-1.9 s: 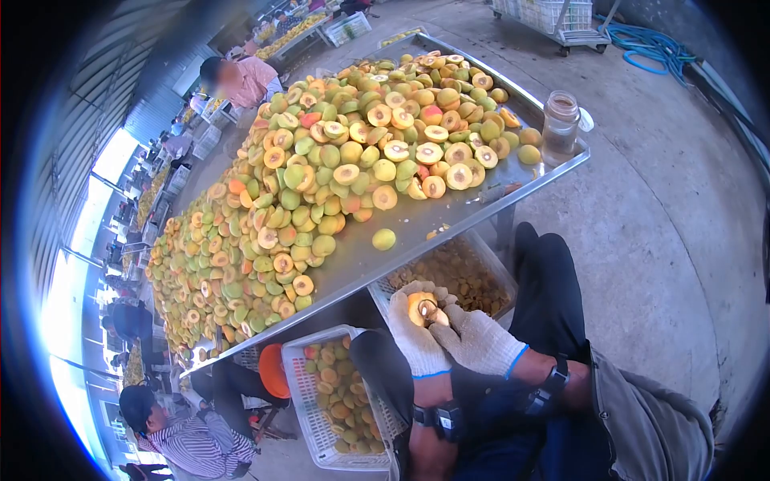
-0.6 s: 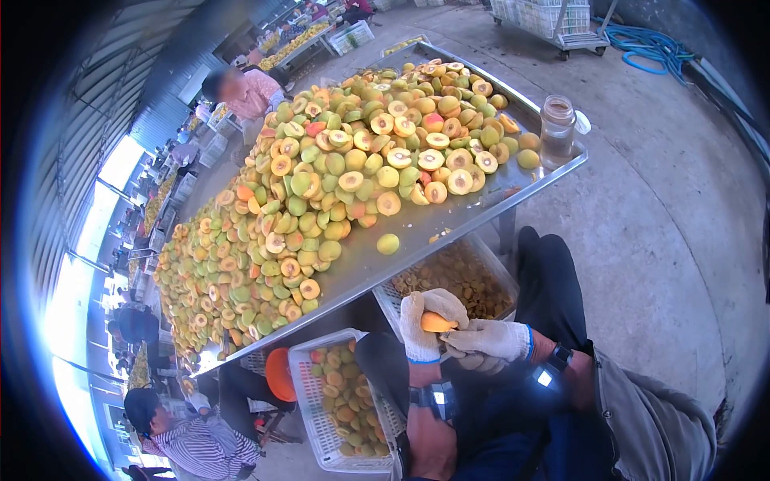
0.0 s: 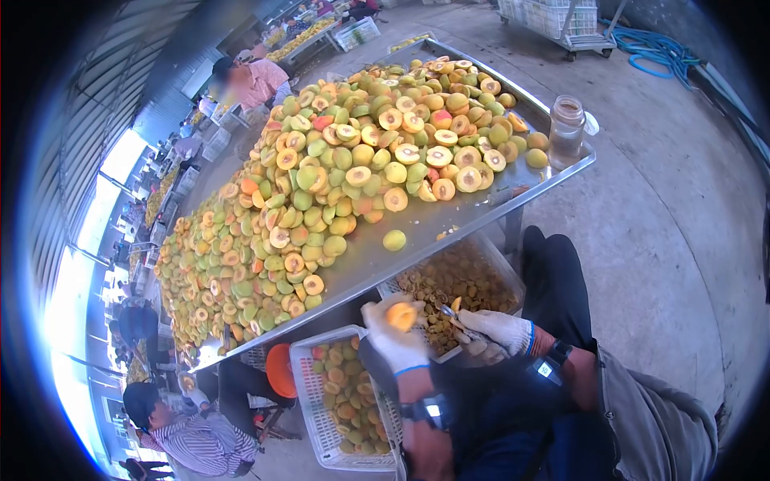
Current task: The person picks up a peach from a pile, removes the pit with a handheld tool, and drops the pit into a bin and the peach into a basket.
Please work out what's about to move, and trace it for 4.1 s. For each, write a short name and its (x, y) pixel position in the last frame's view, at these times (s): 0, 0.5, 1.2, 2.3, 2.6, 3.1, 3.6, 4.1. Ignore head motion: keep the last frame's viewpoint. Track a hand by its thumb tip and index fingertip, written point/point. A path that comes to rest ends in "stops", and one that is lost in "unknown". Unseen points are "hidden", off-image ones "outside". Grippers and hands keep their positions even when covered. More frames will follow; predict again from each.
handheld pitting tool: (451, 315) (457, 297) (463, 290) (455, 304) (456, 307) (454, 314) (455, 321) (460, 328)
yellow-green peach half: (395, 240) (395, 240) (395, 252) (441, 294) (443, 294) (441, 300) (448, 308) (458, 313)
left hand: (372, 306)/(397, 299) (325, 301)/(314, 296) (386, 242)/(396, 233) (404, 281)/(438, 273) (405, 276)/(442, 272) (407, 276)/(444, 281) (420, 284)/(461, 295) (449, 285)/(475, 313)
right hand: (458, 318)/(467, 344) (460, 299)/(469, 328) (463, 294)/(461, 313) (453, 314)/(457, 304) (454, 319)/(452, 314) (450, 326)/(453, 325) (454, 327)/(468, 352) (461, 331)/(479, 354)

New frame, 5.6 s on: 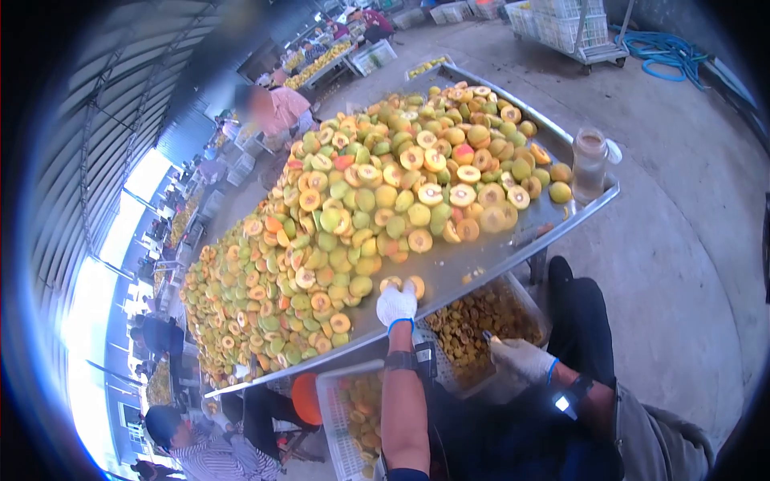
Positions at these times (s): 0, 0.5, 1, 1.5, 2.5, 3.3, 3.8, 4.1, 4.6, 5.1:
handheld pitting tool: (491, 339) (494, 336) (485, 347) (481, 353) (478, 370) (483, 376) (483, 382) (488, 363) (493, 346) (495, 335)
yellow-orange peach half: (414, 287) (422, 285) (463, 341) (466, 347) (466, 359) (476, 364) (474, 363) (458, 353) hidden hidden
left hand: (409, 281)/(397, 287) (424, 283)/(421, 279) (441, 333)/(458, 318) (444, 338)/(461, 323) (433, 340)/(469, 343) (445, 341)/(483, 352) (446, 336)/(472, 355) (426, 340)/(453, 335) (316, 404)/(319, 401) (367, 282)/(369, 295)
right hand: (491, 341)/(496, 364) (494, 339)/(497, 360) (486, 359)/(480, 352) (480, 364)/(484, 364) (473, 378)/(479, 386) (482, 380)/(495, 406) (487, 378)/(500, 401) (496, 358)/(500, 385) (504, 334)/(496, 365) (501, 332)/(498, 359)

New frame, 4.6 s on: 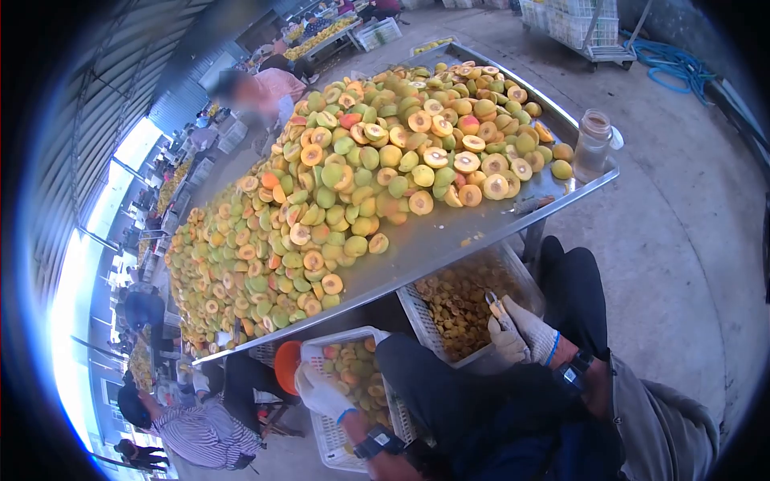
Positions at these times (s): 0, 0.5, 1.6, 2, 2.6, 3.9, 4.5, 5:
handheld pitting tool: (496, 308) (496, 298) (490, 290) (489, 297) (474, 311) (479, 318) (485, 328) (489, 328)
greenish-yellow peach half: (378, 244) (379, 243) (466, 306) (472, 313) (452, 306) (467, 307) (475, 314) (479, 313)
left hand: (305, 368)/(308, 365) (365, 242)/(364, 256) (438, 294)/(467, 280) (458, 303)/(469, 287) (431, 298)/(449, 282) (442, 291)/(464, 281) (459, 294)/(481, 298) (450, 289)/(486, 297)
right hand: (506, 297)/(498, 327) (503, 294)/(498, 323) (479, 302)/(483, 293) (480, 313)/(490, 305) (473, 326)/(474, 318) (475, 326)/(476, 345) (478, 340)/(495, 368) (482, 338)/(500, 364)

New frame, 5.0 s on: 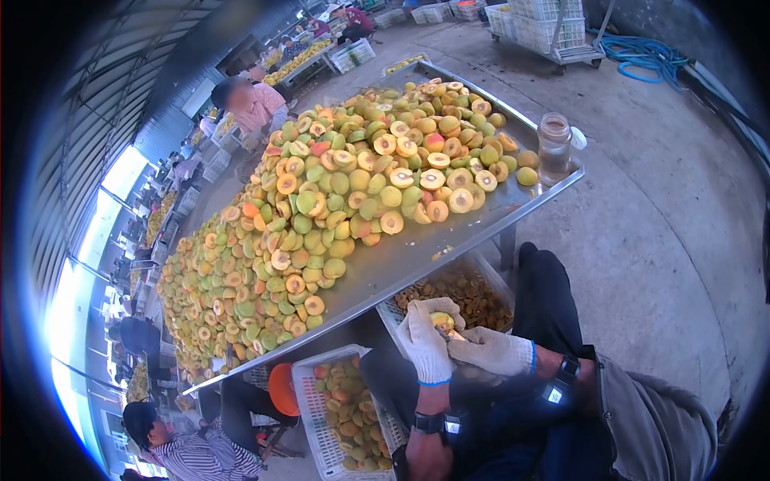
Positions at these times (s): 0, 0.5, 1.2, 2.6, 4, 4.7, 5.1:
handheld pitting tool: (454, 335) (447, 341) (453, 347) (455, 322) (469, 301) (437, 315) (429, 317)
red-blushed peach half: hidden hidden hidden hidden (394, 282) (413, 309) (414, 314)
left hand: (412, 302)/(448, 307) (404, 303)/(452, 318) (428, 306)/(463, 328) (309, 374)/(307, 370) (384, 278)/(395, 269) (393, 302)/(410, 288) (394, 305)/(408, 295)
right hand: (447, 345)/(467, 369) (449, 344)/(466, 368) (454, 346)/(476, 365) (449, 327)/(462, 343) (469, 303)/(467, 311) (438, 330)/(447, 324) (428, 327)/(431, 313)

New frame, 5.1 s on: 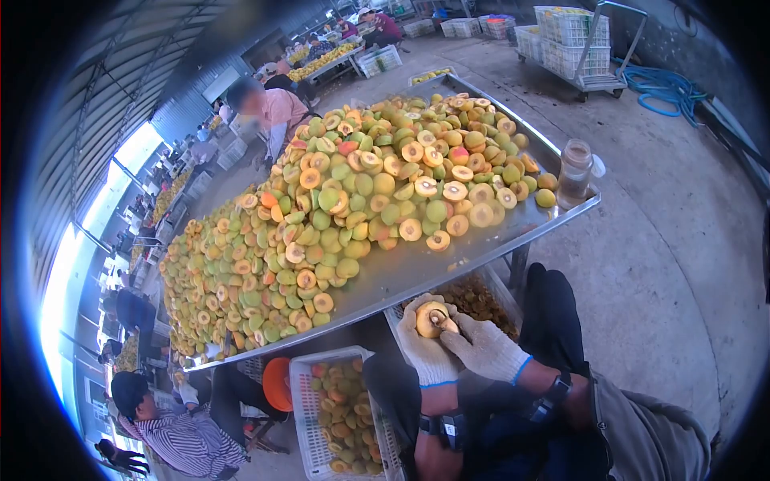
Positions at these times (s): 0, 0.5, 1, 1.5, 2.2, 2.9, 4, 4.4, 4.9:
handheld pitting tool: (446, 323) (448, 333) (454, 342) (465, 345) (465, 336) (455, 328) (448, 334) (453, 336) (453, 338)
red-blushed peach half: (432, 319) (436, 321) (443, 327) (460, 332) (454, 321) (441, 313) (438, 327) stops
left hand: (413, 309)/(428, 300) (412, 306)/(436, 304) (415, 305)/(447, 309) (435, 305)/(466, 315) (429, 304)/(457, 311) (413, 302)/(444, 307) (417, 310)/(443, 313) (411, 312)/(439, 315) (410, 310)/(442, 310)
right hand: (446, 333)/(448, 320) (445, 343)/(452, 344) (449, 352)/(448, 354) (458, 350)/(465, 376) (465, 345)/(465, 346) (458, 343)/(465, 331) (449, 342)/(459, 337) (453, 346)/(459, 336) (452, 344)/(458, 344)

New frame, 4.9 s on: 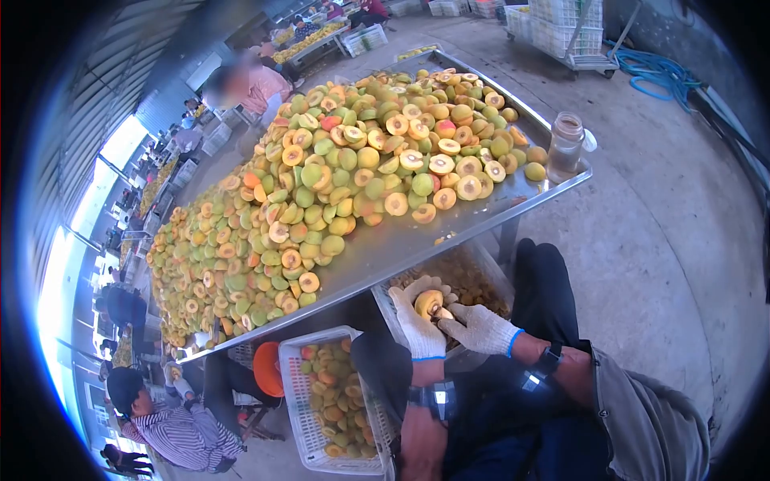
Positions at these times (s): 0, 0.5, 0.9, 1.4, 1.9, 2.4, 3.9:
handheld pitting tool: (443, 314) (449, 312) (456, 288) (450, 305) (450, 309) (453, 316) (461, 279)
red-blushed peach half: (428, 304) (439, 302) (410, 290) hidden hidden hidden hidden
yellow peach half: (423, 213) (423, 213) (423, 213) (423, 213) (423, 213) (423, 213) (439, 273)
left hand: (397, 285)/(429, 285) (418, 282)/(438, 288) (384, 278)/(406, 280) (297, 346)/(304, 347) (442, 301)/(438, 291) (445, 308)/(446, 304) (412, 265)/(433, 252)
right hand: (441, 321)/(448, 320) (449, 321)/(453, 303) (453, 291)/(455, 310) (451, 314)/(463, 311) (451, 317)/(462, 313) (458, 326)/(468, 320) (463, 288)/(462, 285)

